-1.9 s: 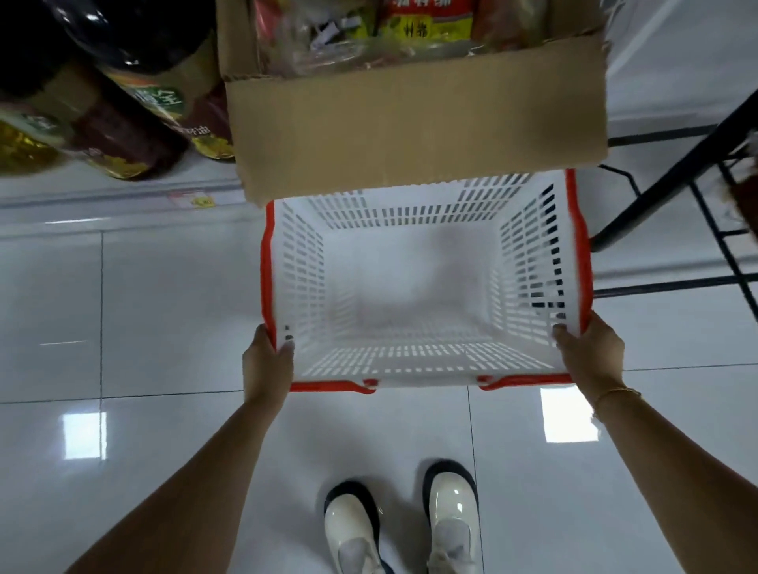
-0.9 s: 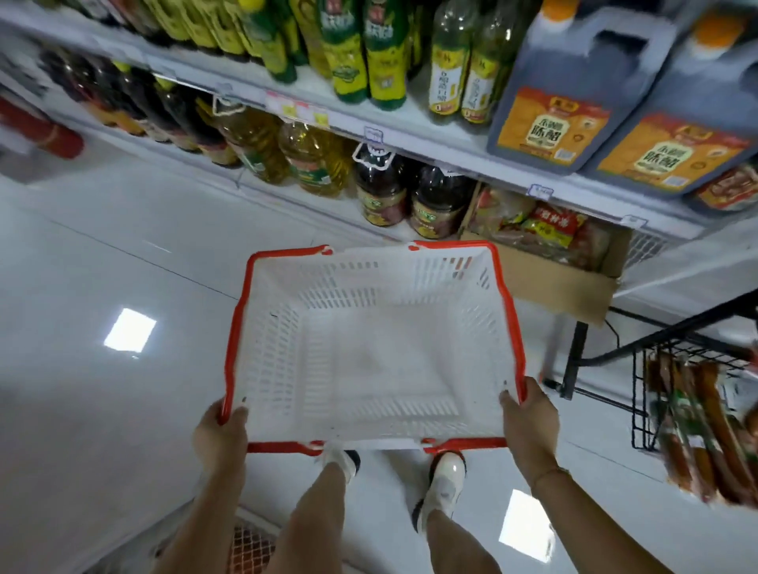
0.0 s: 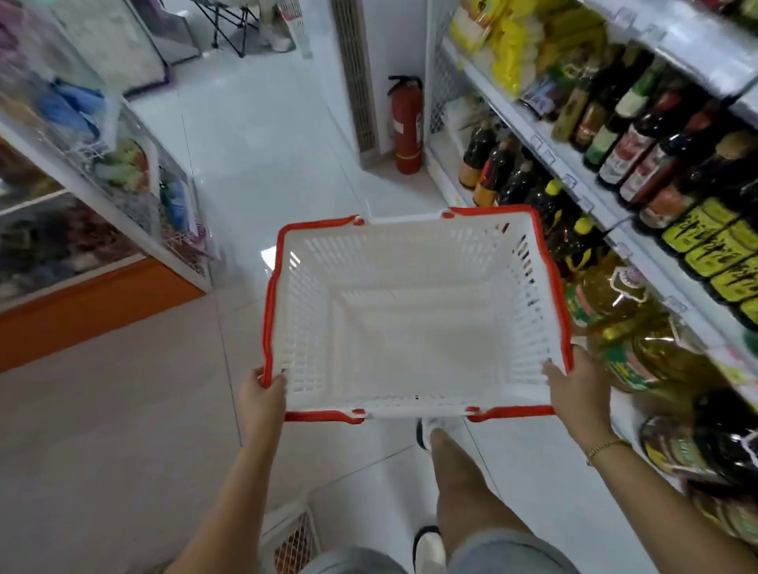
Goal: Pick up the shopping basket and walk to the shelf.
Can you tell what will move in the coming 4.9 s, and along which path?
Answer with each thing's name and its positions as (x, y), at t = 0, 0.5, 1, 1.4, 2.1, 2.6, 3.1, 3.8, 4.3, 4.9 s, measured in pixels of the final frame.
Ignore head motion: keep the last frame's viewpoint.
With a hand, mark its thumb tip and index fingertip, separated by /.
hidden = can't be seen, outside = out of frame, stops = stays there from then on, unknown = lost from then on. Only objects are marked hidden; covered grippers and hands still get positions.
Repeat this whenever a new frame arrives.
white shopping basket with red handles: (415, 317) (305, 168) (230, 89) (214, 47) outside outside outside outside outside outside
left hand: (282, 379)/(275, 370) (215, 251)/(208, 252) (163, 155)/(160, 160) (157, 103)/(155, 108) (144, 38)/(141, 44) (110, 14)/(108, 19) (95, 1)/(93, 8) (41, 4)/(42, 14) (17, 4)/(17, 12) (24, 22)/(31, 29)
right hand: (544, 362)/(551, 354) (412, 173)/(415, 173) (321, 90)/(324, 89) (294, 51)/(298, 52) outside outside outside outside outside outside

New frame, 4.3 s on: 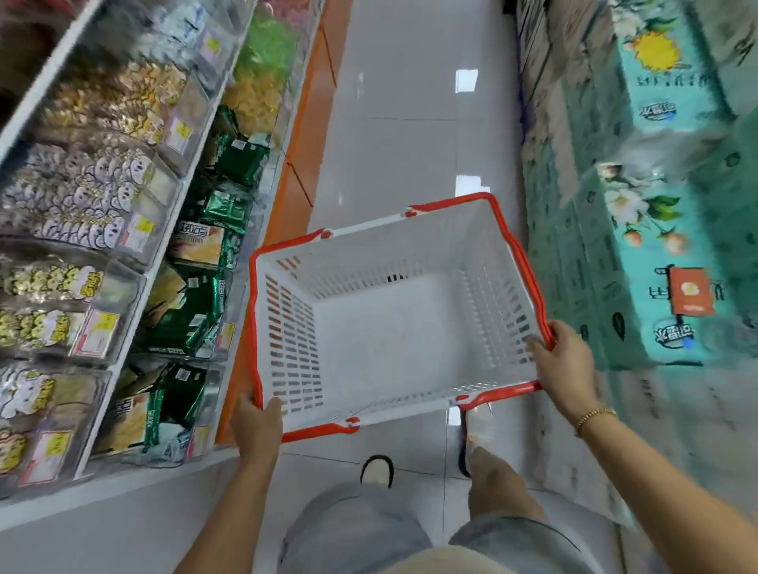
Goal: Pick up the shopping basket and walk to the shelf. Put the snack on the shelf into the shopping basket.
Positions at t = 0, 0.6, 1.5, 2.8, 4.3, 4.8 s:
white shopping basket with red handles: (394, 322) (351, 270) (308, 251) (319, 299) (293, 296) (293, 296)
left hand: (274, 402)/(266, 390) (311, 378)/(303, 382) (313, 339)/(314, 345) (319, 354)/(323, 361) (247, 266)/(230, 263) (214, 241)/(196, 237)
right hand: (530, 336)/(534, 341) (447, 199)/(446, 194) (347, 167)/(347, 164) (336, 249)/(341, 244) (275, 221)/(277, 219) (232, 241)/(210, 202)

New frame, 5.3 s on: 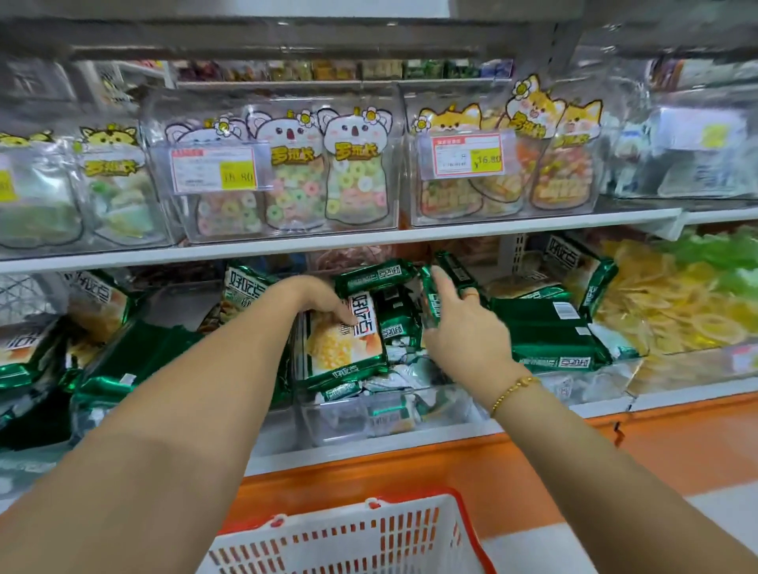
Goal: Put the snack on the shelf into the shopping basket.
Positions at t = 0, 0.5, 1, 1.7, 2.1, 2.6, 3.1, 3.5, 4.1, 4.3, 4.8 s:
white shopping basket with red handles: (349, 547) (349, 547) (349, 547) (349, 547) (349, 547) outside outside outside outside outside outside
green and yellow biscuit pack: (341, 341) (344, 353) (318, 393) outside outside outside outside outside outside outside outside
green and yellow biscuit pack: (434, 298) (477, 311) (509, 455) outside outside outside outside outside outside outside outside
green and yellow biscuit pack: (140, 359) (140, 359) (140, 359) (140, 359) (140, 359) (140, 359) (140, 359) (140, 359) (140, 359) (140, 359) (151, 370)
left hand: (355, 323)/(333, 309) (362, 346)/(335, 327) (321, 399)/(299, 388) outside outside outside outside outside outside outside (116, 401)/(146, 346)
right hand: (438, 326)/(442, 264) (499, 309)/(499, 318) (512, 417)/(472, 372) outside/(254, 532) outside outside outside outside outside outside (271, 340)/(297, 301)

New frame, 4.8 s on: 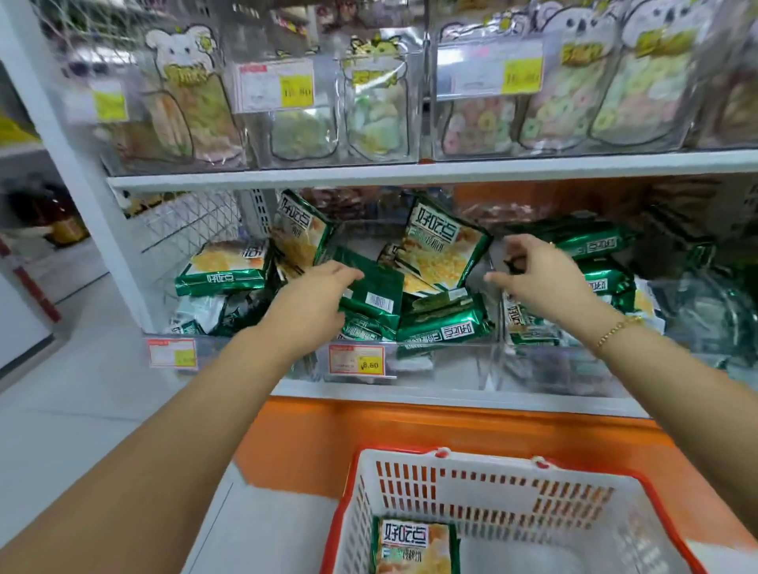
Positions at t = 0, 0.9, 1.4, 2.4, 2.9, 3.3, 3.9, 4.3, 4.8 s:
green and yellow biscuit pack: (436, 246) (466, 254) (586, 332) (456, 429) (430, 499) (415, 534) (416, 555) outside outside
green and yellow biscuit pack: (370, 288) (369, 287) (384, 286) outside outside outside outside (504, 558) (452, 528)
left hand: (341, 310)/(364, 266) (376, 319)/(380, 265) (362, 317)/(363, 309) (401, 382)/(416, 397) (408, 489)/(407, 480) (400, 526)/(389, 531) (399, 557)/(390, 543) (487, 501)/(488, 540) (429, 529)/(427, 517)
right hand: (480, 275)/(502, 240) (477, 261)/(496, 239) (612, 335)/(647, 320) (497, 446)/(470, 422) (472, 540)/(452, 516) outside outside (536, 569)/(508, 518) (493, 537)/(487, 531)

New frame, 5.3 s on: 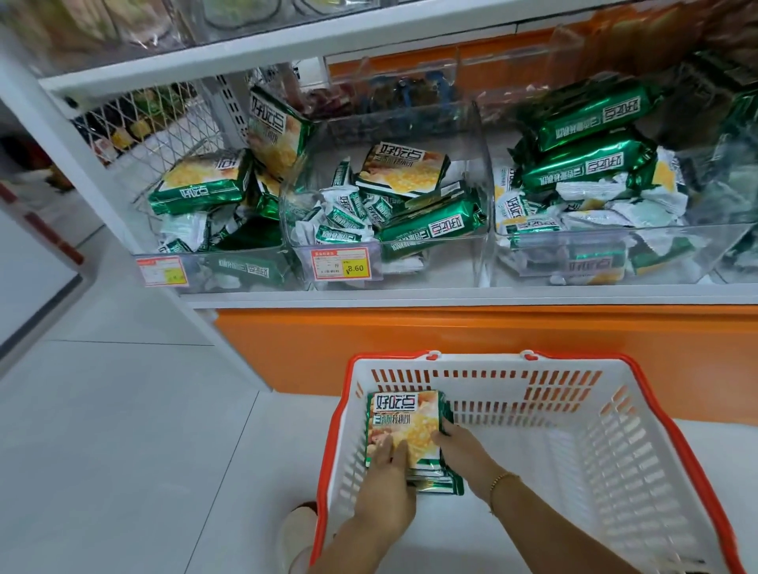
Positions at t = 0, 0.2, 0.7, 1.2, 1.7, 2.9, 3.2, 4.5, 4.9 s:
green and yellow biscuit pack: (431, 222) (431, 222) (432, 218) (413, 183) (355, 154) (414, 208) (463, 308) (458, 540) (404, 534)
green and yellow biscuit pack: (403, 170) (403, 170) (403, 170) (403, 170) (429, 175) (416, 268) (459, 376) outside hidden
left hand: (400, 480)/(401, 431) (402, 423)/(407, 428) (404, 205)/(394, 188) (396, 201)/(393, 177) (329, 135)/(331, 148) (352, 175)/(381, 192) (421, 280)/(432, 286) (354, 408)/(351, 389) (353, 411)/(349, 391)
right hand: (435, 434)/(425, 429) (432, 422)/(433, 430) (453, 211)/(439, 167) (434, 166)/(422, 146) (404, 118)/(403, 137) (477, 198)/(458, 204) (465, 316)/(468, 297) (457, 538)/(459, 533) (416, 562)/(411, 547)

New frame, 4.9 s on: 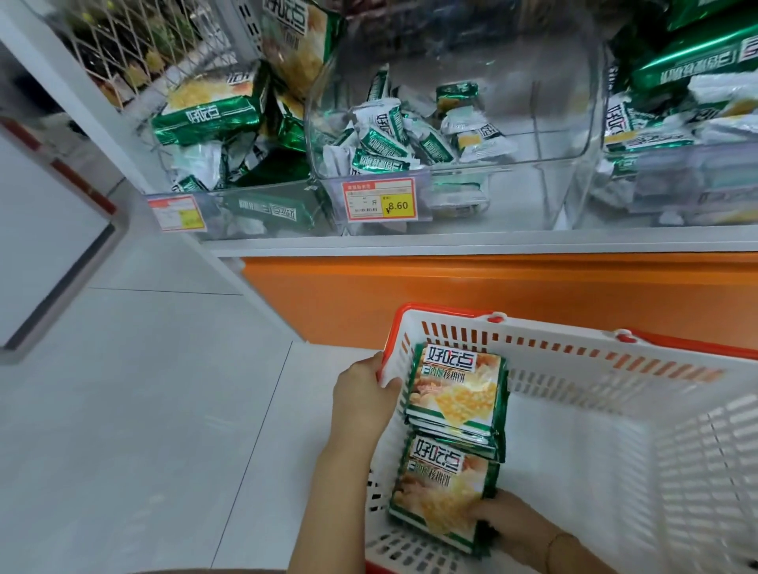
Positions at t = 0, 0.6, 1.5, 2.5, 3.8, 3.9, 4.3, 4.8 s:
white shopping basket with red handles: (568, 456) (579, 447) (569, 475) (569, 475) (569, 475) (569, 475) (569, 475) (587, 475)
green and yellow biscuit pack: (711, 9) (711, 9) outside outside (469, 479) (464, 498) (444, 498) (443, 547)
green and yellow biscuit pack: (693, 57) (693, 57) (693, 57) (739, 30) (669, 494) (651, 498) (569, 489) (453, 492)
left hand: (394, 371)/(390, 349) (363, 386)/(387, 376) (719, 10)/outside outside (490, 454)/(476, 399) (476, 465)/(457, 427) (438, 451)/(440, 437) (371, 371)/(372, 352)
right hand: (460, 522)/(454, 507) (627, 355)/(623, 335) outside (757, 75)/outside (636, 416)/(683, 406) (615, 420)/(670, 416) (558, 427)/(592, 449) (470, 452)/(495, 468)

